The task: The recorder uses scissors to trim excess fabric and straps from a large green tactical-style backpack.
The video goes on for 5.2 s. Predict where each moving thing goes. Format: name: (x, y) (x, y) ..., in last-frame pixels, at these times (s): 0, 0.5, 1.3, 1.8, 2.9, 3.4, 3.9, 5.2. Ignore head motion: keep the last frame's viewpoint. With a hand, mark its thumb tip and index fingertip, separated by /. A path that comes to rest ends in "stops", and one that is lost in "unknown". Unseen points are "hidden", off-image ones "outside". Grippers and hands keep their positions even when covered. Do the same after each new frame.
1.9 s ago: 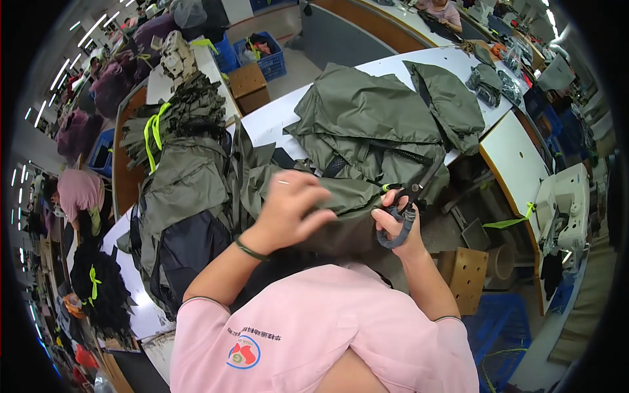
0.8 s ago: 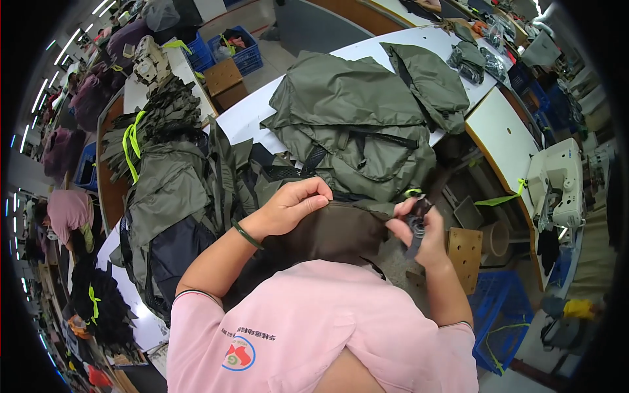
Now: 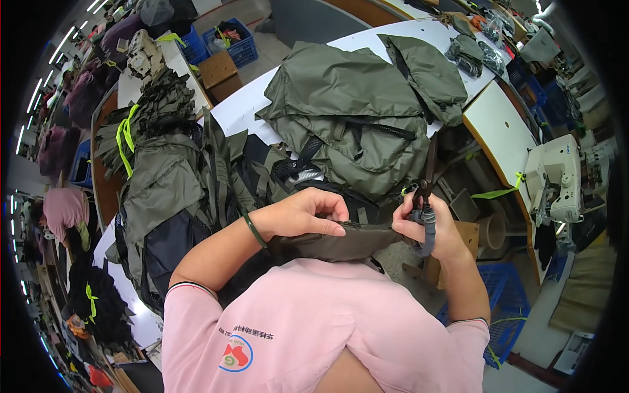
large scissors with neon ribbon: (425, 195) (412, 218) (408, 218) (435, 202) (404, 222) (405, 225) (414, 211) (423, 224)
olive green backpack fabric panel: (339, 240) (341, 239) (340, 239) (352, 237) (341, 243) (340, 244) (356, 243) (360, 222)
left hand: (343, 234)/(342, 228) (348, 228)/(351, 222) (352, 227)/(353, 221) (351, 231)/(350, 223) (351, 234)/(358, 223) (350, 237)/(357, 225) (351, 248)/(351, 237) (354, 239)/(351, 239)
right hand: (395, 226)/(407, 212) (432, 218)/(445, 210) (431, 221)/(442, 216) (415, 223)/(426, 225) (432, 230)/(431, 213) (430, 229)/(434, 216) (400, 238)/(410, 222) (422, 235)/(435, 220)

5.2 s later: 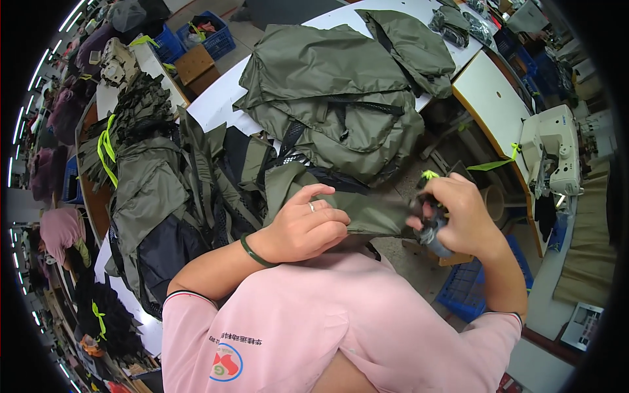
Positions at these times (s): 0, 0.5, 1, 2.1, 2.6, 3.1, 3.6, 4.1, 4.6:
large scissors with neon ribbon: (418, 209) (413, 230) (411, 230) (427, 232) (422, 243) (394, 252) (437, 192) (443, 182) (411, 205)
olive green backpack fabric panel: (349, 211) (354, 211) hidden (361, 217) (353, 206) (352, 206) (335, 218) (339, 223) (341, 232)
right hand: (418, 220)/(431, 204) (433, 235)/(440, 221) (429, 230)/(439, 221) (416, 248)/(420, 229) (394, 269)/(405, 251) (390, 256)/(394, 242) (405, 217)/(419, 202) (413, 215)/(426, 198) (417, 232)/(430, 202)

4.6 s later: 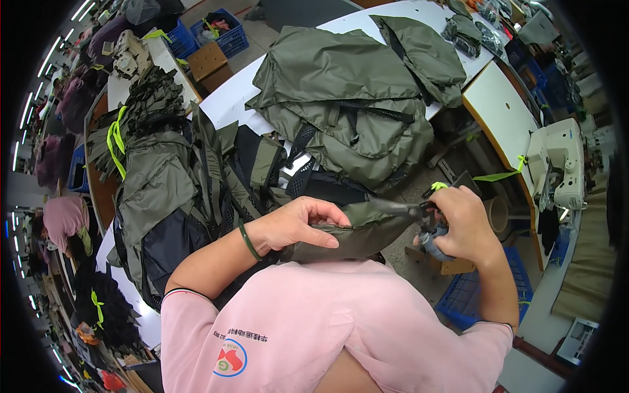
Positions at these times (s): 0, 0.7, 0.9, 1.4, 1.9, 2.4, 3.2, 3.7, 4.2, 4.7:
large scissors with neon ribbon: (418, 212) (402, 231) (405, 228) (401, 189) (413, 192) (367, 211) (408, 220) (404, 226) (414, 220) (404, 228)
olive green backpack fabric panel: (349, 236) (350, 241) (350, 241) (345, 230) (337, 222) (336, 231) (353, 233) (352, 218) (352, 204) (351, 212)
left hand: (335, 250)/(348, 229) (340, 255)/(353, 235) (343, 252)/(354, 233) (332, 235)/(331, 220) (317, 196)/(320, 186) (354, 240)/(353, 228) (348, 233)/(353, 216) unknown
right hand: (423, 239)/(437, 210) (428, 240)/(431, 225) (420, 241)/(431, 225) (381, 224)/(392, 213) (389, 228)/(399, 215) (364, 230)/(368, 208) (427, 236)/(430, 215) (429, 237)/(430, 224) (417, 239)/(435, 219) (421, 230)/(432, 218)

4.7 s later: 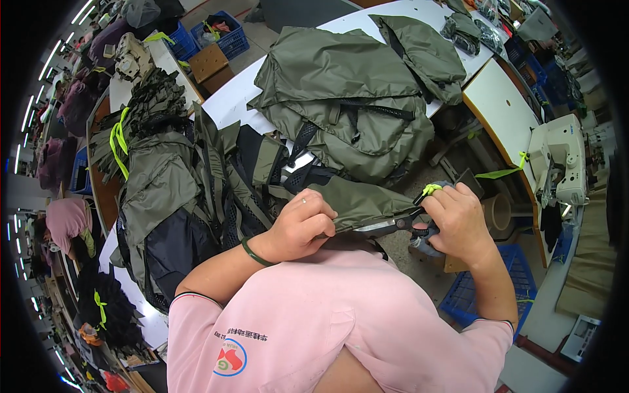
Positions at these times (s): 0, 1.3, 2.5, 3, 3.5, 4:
large scissors with neon ribbon: (405, 223) (411, 219) (357, 123) (356, 111) (449, 108) (488, 85)
olive green backpack fabric panel: (352, 206) (352, 209) (325, 86) (331, 87) stops
olive green backpack fabric panel: (210, 162) (210, 162) (225, 167) (219, 83) (330, 112) (313, 90)
left hand: (328, 229)/(326, 232) (330, 232)/(321, 233) (217, 152)/(199, 153) (241, 107)/(225, 111) (313, 126)/(269, 79) (225, 60)/(243, 56)
right hand: (422, 225)/(433, 212) (410, 232)/(416, 210) (358, 132)/(358, 120) (310, 141)/(329, 115) (375, 123)/(398, 115) (420, 77)/(442, 76)

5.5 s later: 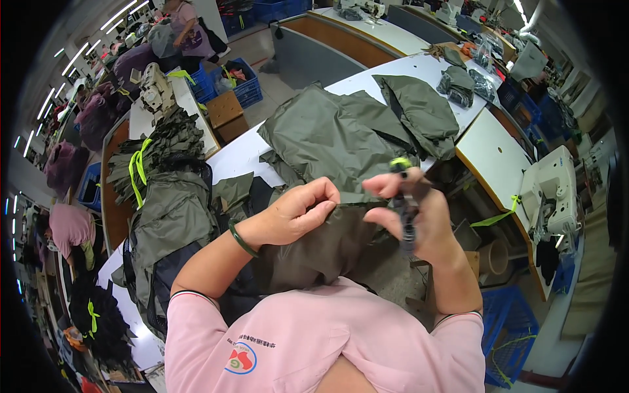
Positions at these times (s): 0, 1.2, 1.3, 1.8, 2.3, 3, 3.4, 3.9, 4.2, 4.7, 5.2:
large scissors with neon ribbon: (407, 201) (377, 249) (381, 246) (410, 241) (410, 248) (419, 238) (395, 237) (418, 232) (419, 232) (404, 247) (400, 255)
olive green backpack fabric panel: (324, 238) (322, 277) (321, 278) (326, 275) (330, 275) (329, 276) (332, 277) (333, 268) (335, 274) (336, 276) (335, 280)
left hand: (332, 208)/(333, 209) (351, 269)/(359, 253) (351, 270)/(363, 257) (348, 263)/(360, 249) (353, 263)/(364, 251) (352, 265)/(364, 253) (355, 273)/(356, 258) (342, 257)/(343, 248) (347, 268)/(348, 258) (348, 267)/(350, 255) (350, 272)/(350, 259)
right hand: (372, 212)/(390, 194) (369, 256)/(373, 241) (364, 253)/(373, 241) (415, 243)/(430, 230) (433, 243)/(441, 236) (433, 245)/(444, 235) (376, 265)/(385, 254) (389, 259)/(399, 246) (388, 256)/(400, 243) (422, 252)/(427, 233) (415, 259)/(423, 247)

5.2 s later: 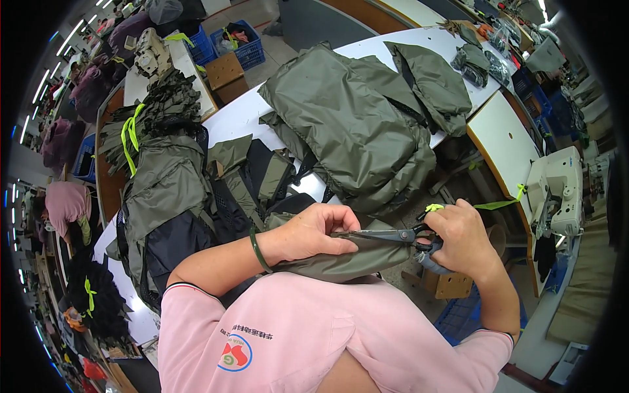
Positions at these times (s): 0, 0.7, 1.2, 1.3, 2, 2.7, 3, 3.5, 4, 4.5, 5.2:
large scissors with neon ribbon: (409, 236) (403, 238) (424, 227) (411, 234) (417, 250) (363, 248) (396, 234) (417, 250) (415, 252) (436, 243) (438, 258)
olive green backpack fabric panel: (338, 259) (339, 260) (340, 261) (341, 258) (340, 227) (320, 225) (329, 224) (344, 227) (345, 229) (350, 230) (353, 228)
left hand: (355, 252)/(356, 238) (357, 254)/(359, 241) (356, 255)/(353, 246) (355, 249)/(347, 240) (330, 250)/(336, 250) (348, 251)/(350, 246) (350, 250)/(348, 249) (347, 247)/(347, 249) (348, 247)/(348, 250) (347, 250)/(350, 254) (350, 265)/(370, 264)
right hand: (424, 242)/(434, 229) (421, 244)/(433, 235) (412, 245)/(429, 229) (397, 254)/(411, 235) (427, 252)/(439, 237) (380, 258)/(374, 244) (380, 255)/(389, 242) (437, 250)/(448, 242) (434, 251)/(443, 246) (415, 259)/(427, 247) (415, 267)/(427, 255)

